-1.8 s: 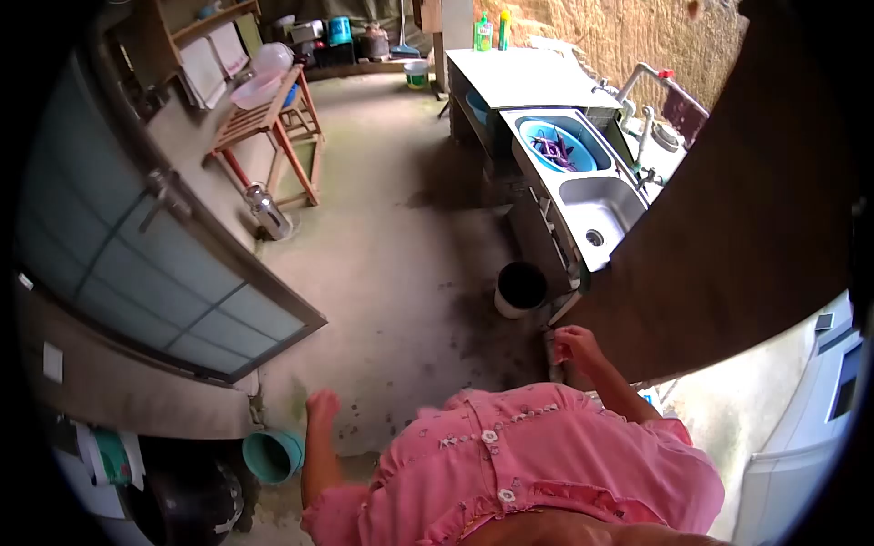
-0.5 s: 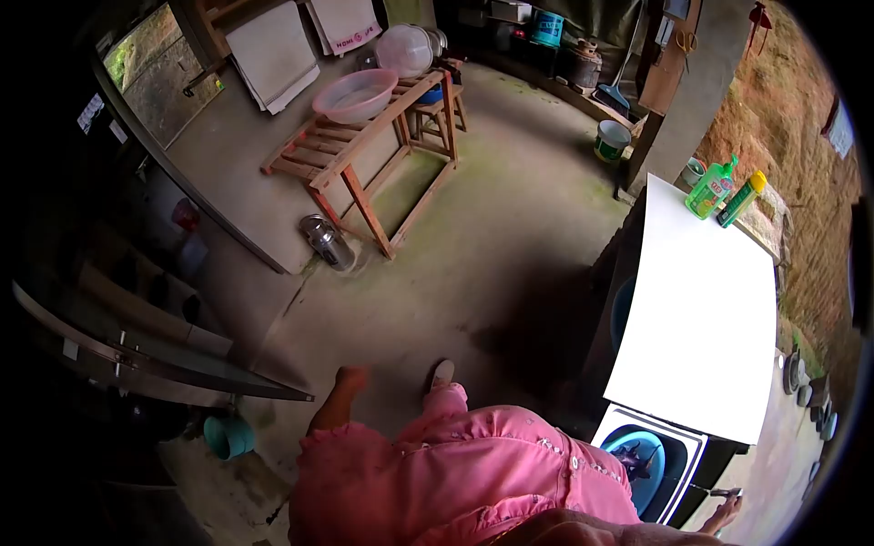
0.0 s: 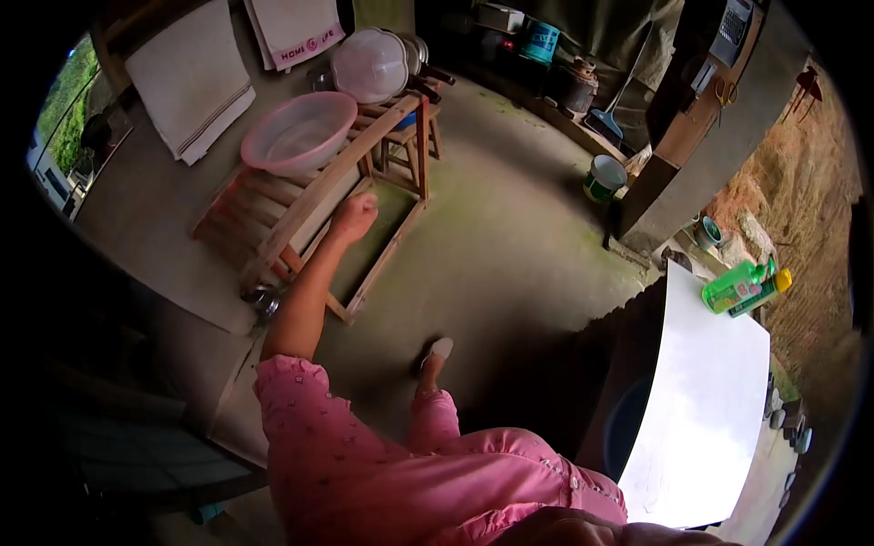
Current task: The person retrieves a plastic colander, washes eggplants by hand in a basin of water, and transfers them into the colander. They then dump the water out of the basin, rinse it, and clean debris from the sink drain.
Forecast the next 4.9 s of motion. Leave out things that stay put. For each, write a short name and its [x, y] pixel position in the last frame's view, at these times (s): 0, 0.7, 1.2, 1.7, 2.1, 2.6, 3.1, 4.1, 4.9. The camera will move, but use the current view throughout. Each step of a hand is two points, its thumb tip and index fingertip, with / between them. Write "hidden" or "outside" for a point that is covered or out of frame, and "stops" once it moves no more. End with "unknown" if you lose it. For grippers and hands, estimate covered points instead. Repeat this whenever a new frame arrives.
white plastic colander: [370, 66] [370, 66] [368, 63] [375, 64] [375, 60] [374, 77] [339, 57] [480, 67] [482, 68]
left hand: [371, 211]/[371, 202] [411, 71]/[408, 68] [411, 75]/[408, 76] [419, 78]/[418, 78] [416, 75]/[416, 74] [327, 43]/[320, 49] [350, 69]/[338, 70] [329, 73]/[318, 67] [326, 71]/[315, 60]
right hand: [640, 417]/[639, 414] [603, 279]/[601, 288] [593, 264]/[591, 273] [586, 251]/[584, 260] [569, 205]/[568, 215] [406, 35]/[413, 38] [368, 49]/[365, 58] [516, 58]/[516, 65] [517, 58]/[504, 54]

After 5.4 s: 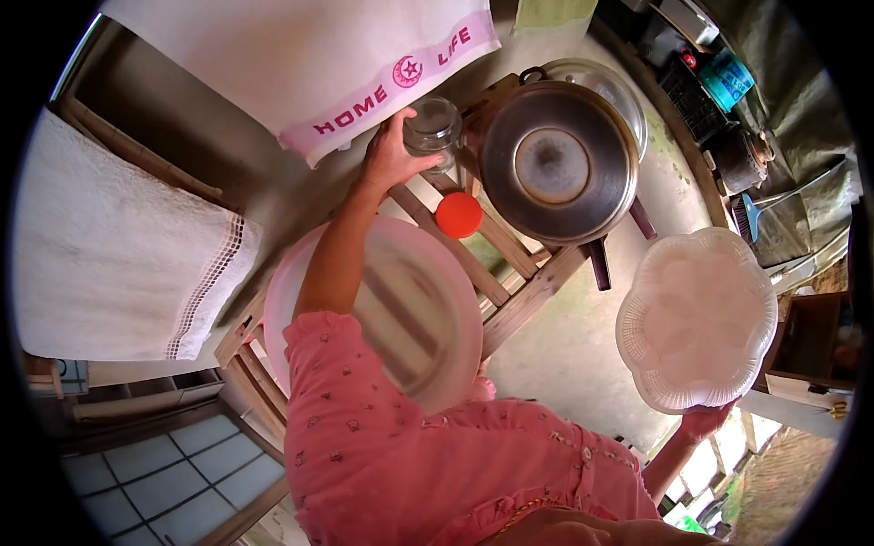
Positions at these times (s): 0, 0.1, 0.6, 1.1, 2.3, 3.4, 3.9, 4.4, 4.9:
white plastic colander: [696, 321] [695, 319] [698, 330] [700, 340] outside outside stops
left hand: [438, 158]/[413, 111] [442, 153]/[416, 108] [446, 151]/[423, 106] [446, 154]/[424, 97] outside outside outside outside outside

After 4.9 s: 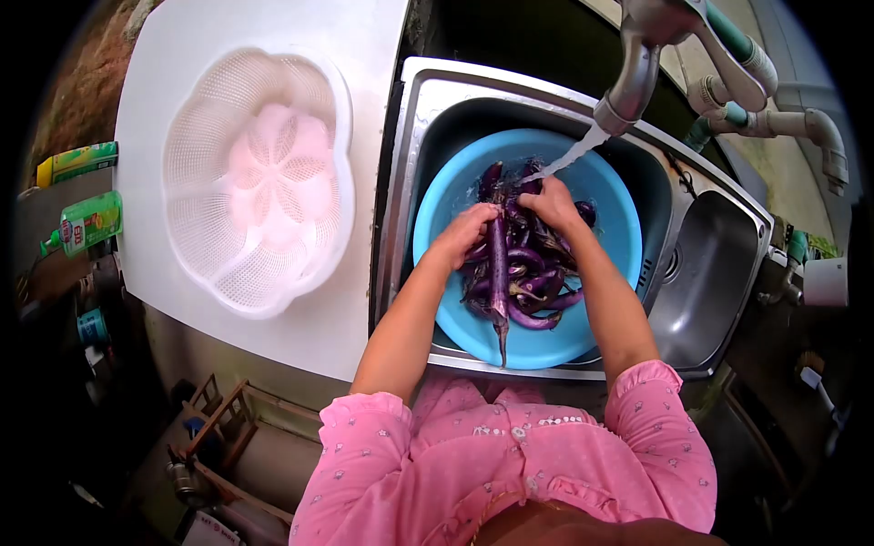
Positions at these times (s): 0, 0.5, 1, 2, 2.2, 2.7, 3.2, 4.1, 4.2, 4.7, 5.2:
bunch of purple eggplants: hidden hidden hidden [495, 200] [475, 224] [468, 244] [470, 260] [499, 242] [402, 240] [252, 181] [252, 181]
left hand: [495, 209]/[503, 212] [491, 202]/[486, 195] [500, 228]/[482, 213] [507, 218]/[502, 210] [493, 235]/[489, 230] [491, 245]/[485, 249] [490, 257]/[486, 257] [537, 286]/[529, 230] [418, 286]/[414, 195] [208, 162]/[190, 162] [479, 211]/[471, 196]
right hand: [520, 201]/[535, 174] [543, 192]/[561, 195] [536, 213]/[542, 197] [549, 199]/[552, 199] [545, 185]/[556, 191] [563, 200]/[577, 192] [531, 208]/[537, 184] [551, 331]/[560, 228] [611, 280]/[598, 193] [534, 197]/[543, 184] [512, 180]/[513, 183]

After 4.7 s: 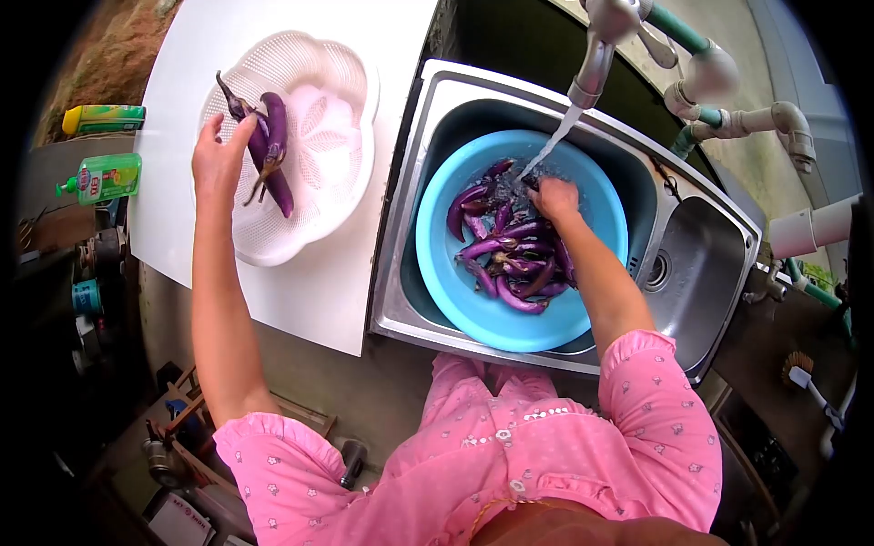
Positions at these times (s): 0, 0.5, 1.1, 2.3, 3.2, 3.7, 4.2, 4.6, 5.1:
bunch of purple eggplants: hidden hidden [552, 183] [537, 202] [522, 182] [520, 203] [295, 138] stops
left hand: [249, 119]/[229, 120] [478, 203]/[472, 190] [506, 187]/[496, 174] [497, 224]/[492, 212] [494, 200]/[494, 192] [454, 233]/[428, 205] [241, 187]/[220, 179] [485, 211]/[467, 209] [492, 204]/[479, 188]
right hand: [530, 196]/[539, 186] [510, 177]/[512, 182] [556, 180]/[559, 172] [564, 198]/[563, 181] [518, 197]/[526, 181] [464, 245]/[482, 194] [453, 179]/[458, 154] [518, 197]/[530, 183] [529, 203]/[538, 197]

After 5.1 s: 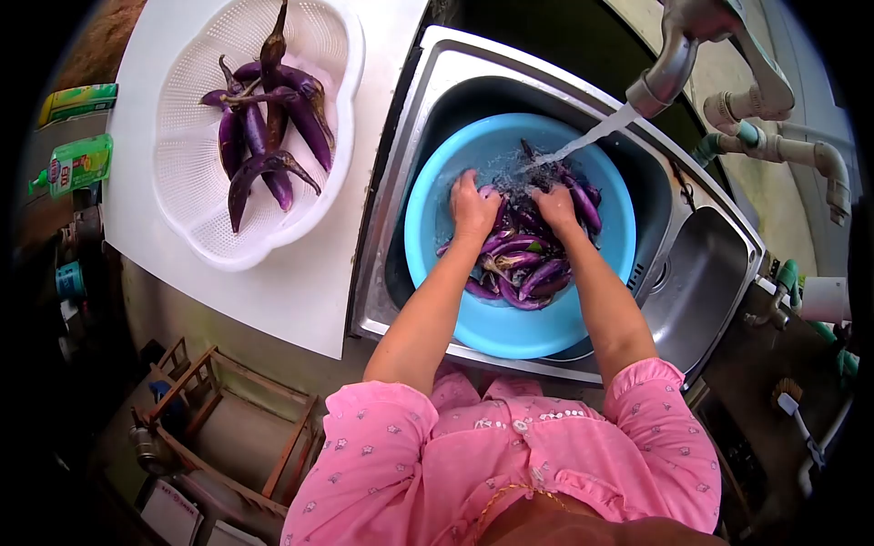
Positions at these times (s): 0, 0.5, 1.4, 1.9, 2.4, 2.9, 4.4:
bunch of purple eggplants: hidden [540, 185] [542, 192] [330, 145] [250, 120] [266, 111] [266, 111]
bunch of purple eggplants: hidden hidden hidden hidden hidden [512, 189] [538, 231]
left hand: [492, 194]/[477, 175] [495, 190]/[486, 176] [534, 217]/[525, 192] [273, 343]/[244, 157] [201, 128]/[193, 122] [509, 201]/[502, 163] [583, 300]/[567, 246]
right hand: [531, 193]/[541, 186] [566, 196]/[580, 185] [565, 213]/[571, 189] [238, 222]/[257, 165] [409, 168]/[409, 120] [530, 219]/[550, 196] [593, 244]/[574, 210]

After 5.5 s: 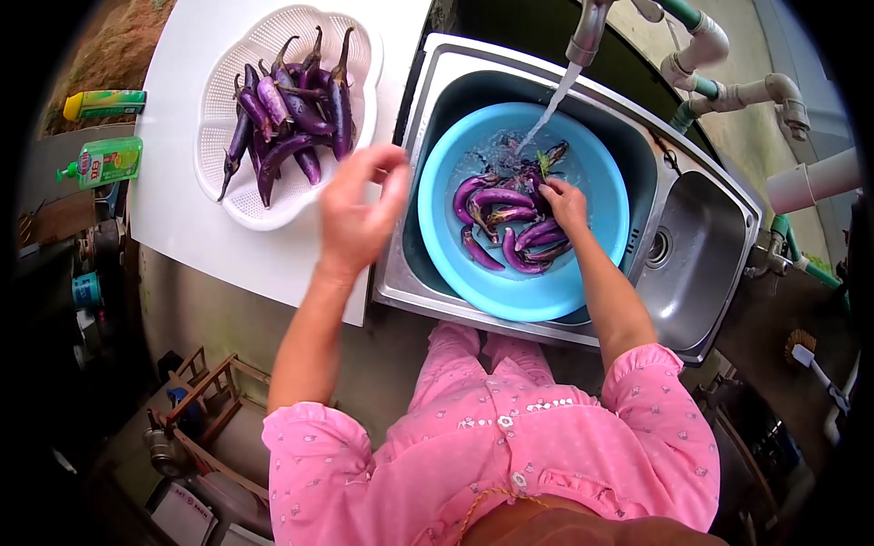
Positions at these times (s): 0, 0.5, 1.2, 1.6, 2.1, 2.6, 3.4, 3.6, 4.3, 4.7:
bunch of purple eggplants: hidden hidden [523, 184] [515, 178] [510, 188] [514, 168] [532, 167] [395, 79] [289, 99] [289, 99]
small green leaf: [544, 164] [689, 194] hidden hidden hidden hidden hidden hidden hidden hidden
purple eggplant: hidden hidden hidden hidden hidden hidden hidden hidden [514, 195] [503, 160]
purple eggplant: hidden hidden hidden hidden hidden hidden hidden hidden [538, 208] [601, 175]
left hand: [392, 169]/[387, 150] [495, 190]/[486, 187] [515, 189]/[516, 191] [496, 180]/[488, 181] [498, 176]/[498, 170] [503, 184]/[488, 174] [506, 196]/[495, 165] [304, 128]/[294, 96] [504, 194]/[503, 175] [512, 171]/[496, 169]
right hand: [544, 188]/[549, 181] [677, 211]/[679, 206] [547, 176]/[544, 175] [554, 181]/[558, 168] [536, 197]/[542, 182] [528, 154]/[527, 151] [537, 178]/[545, 164] [323, 116]/[334, 68] [538, 205]/[550, 193] [593, 179]/[589, 171]

